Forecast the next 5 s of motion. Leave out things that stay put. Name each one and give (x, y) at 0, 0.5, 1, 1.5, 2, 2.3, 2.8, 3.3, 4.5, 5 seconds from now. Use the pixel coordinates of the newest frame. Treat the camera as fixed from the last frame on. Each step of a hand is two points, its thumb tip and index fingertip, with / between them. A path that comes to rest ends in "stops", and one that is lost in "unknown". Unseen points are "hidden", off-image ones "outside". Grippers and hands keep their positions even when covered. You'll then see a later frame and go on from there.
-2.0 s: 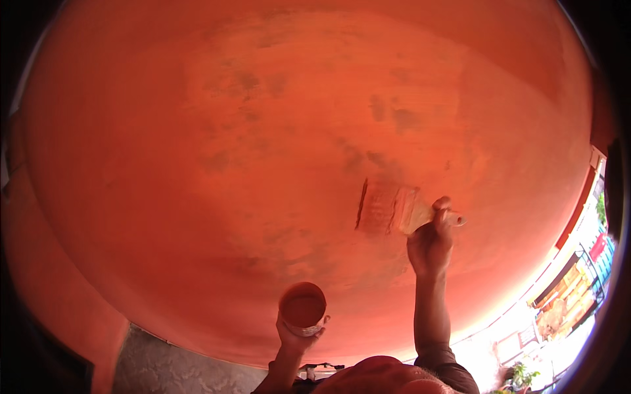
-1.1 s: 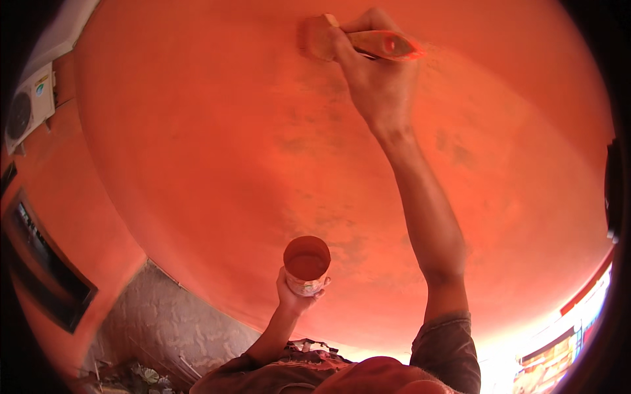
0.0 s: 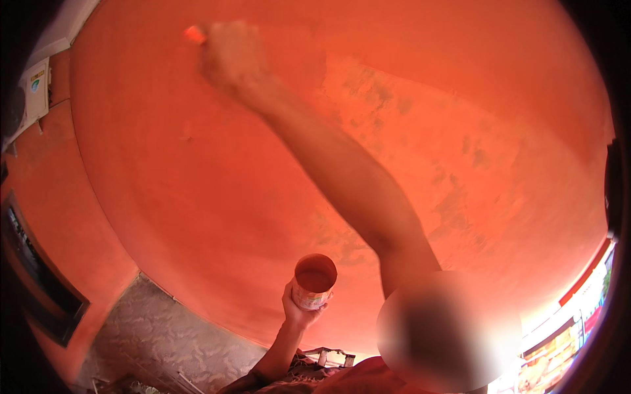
wide wooden-handled paintbrush: (205, 37) (530, 120) (311, 12) (404, 42) (359, 36) (565, 153) (377, 60) (588, 173) (520, 107) (591, 168)
small paint can: (314, 282) (340, 280) (331, 281) (342, 283) (330, 285) (330, 287) (333, 277) stops
left hand: (294, 279)/(316, 273) (317, 275)/(340, 273) (310, 277)/(330, 274) (321, 277)/(342, 275) (313, 282)/(336, 280) (316, 279)/(342, 285) (325, 272)/(346, 281) stops
right hand: (213, 44)/(212, 46) (505, 88)/(505, 98) (297, 15)/(307, 28) (402, 39)/(399, 37) (349, 33)/(361, 46) (568, 141)/(568, 148) (380, 67)/(385, 65) (591, 166)/(591, 172) (517, 107)/(516, 94) (595, 156)/(593, 164)

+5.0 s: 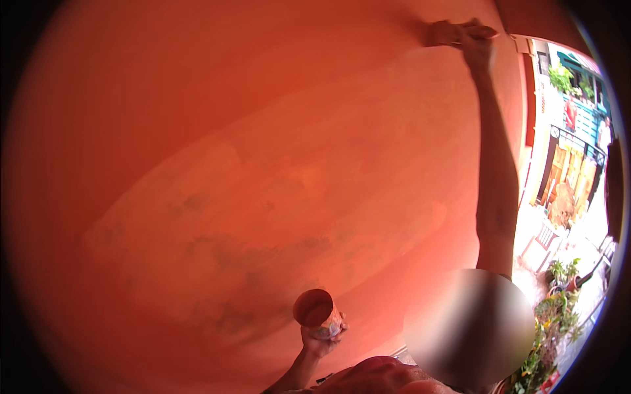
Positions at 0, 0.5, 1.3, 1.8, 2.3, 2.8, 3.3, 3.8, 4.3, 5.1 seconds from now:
wide wooden-handled paintbrush: (456, 34) (138, 167) (332, 61) (200, 117) (265, 75) (166, 150) (241, 126) (164, 170) (397, 81) (341, 248)
small paint can: (317, 313) (321, 312) (327, 316) (329, 315) (336, 310) (329, 313) (335, 307) (329, 317) (331, 309) (321, 317)
left hand: (306, 313)/(332, 308) (312, 312)/(333, 305) (314, 316)/(338, 308) (314, 318)/(339, 307) (320, 313)/(342, 303) (316, 318)/(334, 305) (320, 315)/(337, 301) (315, 323)/(334, 309) (320, 313)/(339, 303) (311, 319)/(331, 310)
right hand: (451, 22)/(455, 29) (150, 164)/(134, 159) (321, 57)/(320, 54) (212, 122)/(213, 120) (262, 82)/(249, 76) (170, 146)/(180, 148) (237, 123)/(232, 123) (157, 177)/(163, 176) (385, 74)/(390, 80) (347, 241)/(351, 241)

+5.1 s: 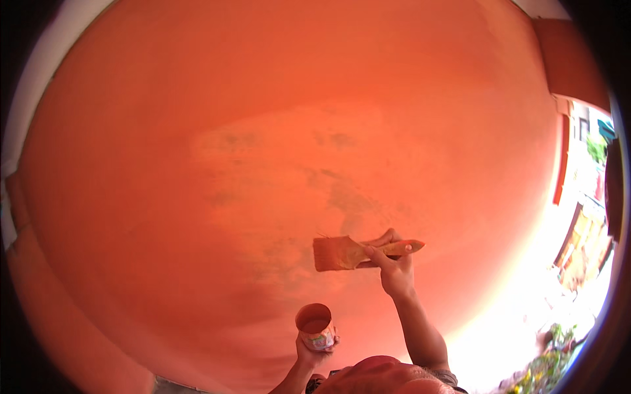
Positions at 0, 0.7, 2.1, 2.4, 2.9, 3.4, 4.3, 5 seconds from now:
wide wooden-handled paintbrush: (361, 252) (368, 297) (324, 322) (323, 320) (327, 311) (317, 322) (328, 323) (335, 318)
small paint can: (315, 327) (321, 323) (329, 347) (328, 344) (335, 341) (335, 343) (340, 342) (342, 343)
left hand: (304, 327)/(328, 323) (309, 321)/(334, 318) (309, 328)/(333, 327) (307, 328)/(331, 326) (314, 330)/(336, 329) (317, 331)/(336, 330) (316, 331)/(334, 331) (322, 332)/(343, 332)
right hand: (368, 247)/(372, 247) (381, 289)/(384, 289) (318, 327)/(327, 324) (313, 325)/(323, 321) (322, 314)/(327, 311) (322, 318)/(317, 314) (333, 327)/(335, 330) (345, 323)/(340, 321)

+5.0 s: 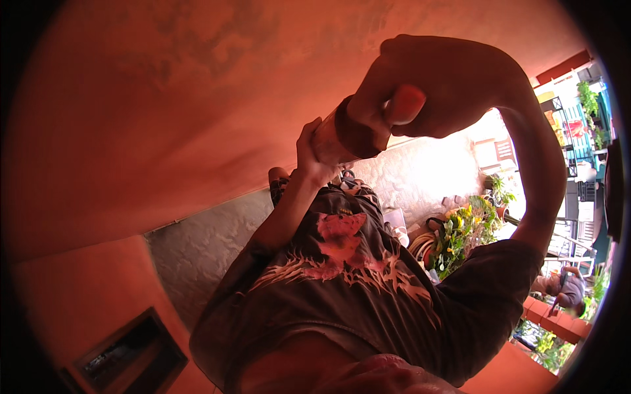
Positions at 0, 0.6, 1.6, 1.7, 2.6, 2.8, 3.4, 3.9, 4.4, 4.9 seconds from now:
wide wooden-handled paintbrush: (386, 110) (366, 64) outside outside hidden hidden hidden hidden hidden hidden
small paint can: (345, 134) (302, 101) (261, 100) (260, 97) (263, 105) (264, 103) (265, 98) (265, 99) (266, 99) (272, 95)
left hand: (314, 119)/(344, 117) (273, 99)/(306, 92) (234, 112)/(266, 92) (235, 109)/(265, 88) (243, 114)/(270, 97) (245, 112)/(275, 95) (245, 103)/(277, 89) (232, 106)/(269, 86) (238, 108)/(265, 87) (242, 104)/(269, 85)
right hand: (406, 122)/(402, 119) (398, 51)/(398, 51) outside outside unknown

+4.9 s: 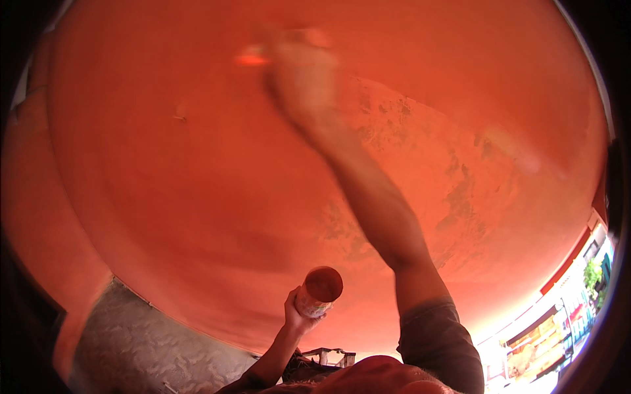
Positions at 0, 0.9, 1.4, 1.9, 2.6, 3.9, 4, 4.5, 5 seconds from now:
wide wooden-handled paintbrush: (271, 51) (405, 80) (300, 52) (546, 188) (536, 177) (524, 155) (481, 144) (561, 201) (378, 84)
small paint can: (318, 292) (324, 293) (316, 294) (320, 293) (327, 271) (321, 274) (322, 273) (322, 276) (316, 279)
left hand: (298, 287)/(319, 284) (302, 288)/(323, 287) (296, 288)/(320, 287) (306, 284)/(333, 293) (321, 271)/(345, 281) (317, 269)/(338, 282) (318, 268)/(338, 282) (318, 272)/(339, 285) (308, 273)/(331, 287)
right hand: (289, 56)/(281, 46) (399, 79)/(402, 64) (299, 56)/(297, 51) (543, 171)/(538, 180) (541, 172)/(540, 174) (526, 158)/(524, 146) (490, 154)/(491, 140) (561, 189)/(557, 196) (395, 99)/(396, 83)

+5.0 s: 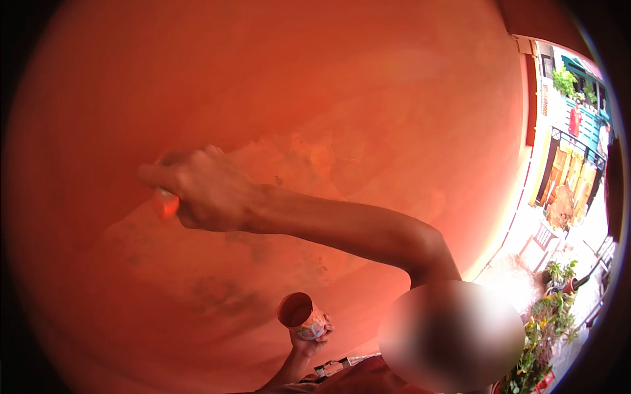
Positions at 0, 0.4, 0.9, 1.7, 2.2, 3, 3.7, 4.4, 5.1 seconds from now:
wide wooden-handled paintbrush: (168, 189) (448, 69) (318, 113) (453, 79) (196, 234) (274, 135) (321, 97) (134, 237) (407, 94)
small paint can: (303, 316) (300, 319) (295, 316) (310, 323) (315, 335) (327, 329) (328, 330) (330, 329) (324, 329)
left hand: (294, 316)/(320, 313) (291, 319)/(315, 314) (291, 319)/(316, 315) (304, 322)/(328, 318) (308, 335)/(328, 325) (312, 329)/(334, 320) stops
right hand: (195, 178)/(179, 171) (450, 61)/(452, 65) (337, 110)/(325, 102) (445, 72)/(451, 80) (206, 222)/(202, 214) (273, 133)/(262, 125) (315, 96)/(322, 93) (137, 243)/(127, 237) (412, 89)/(415, 91)

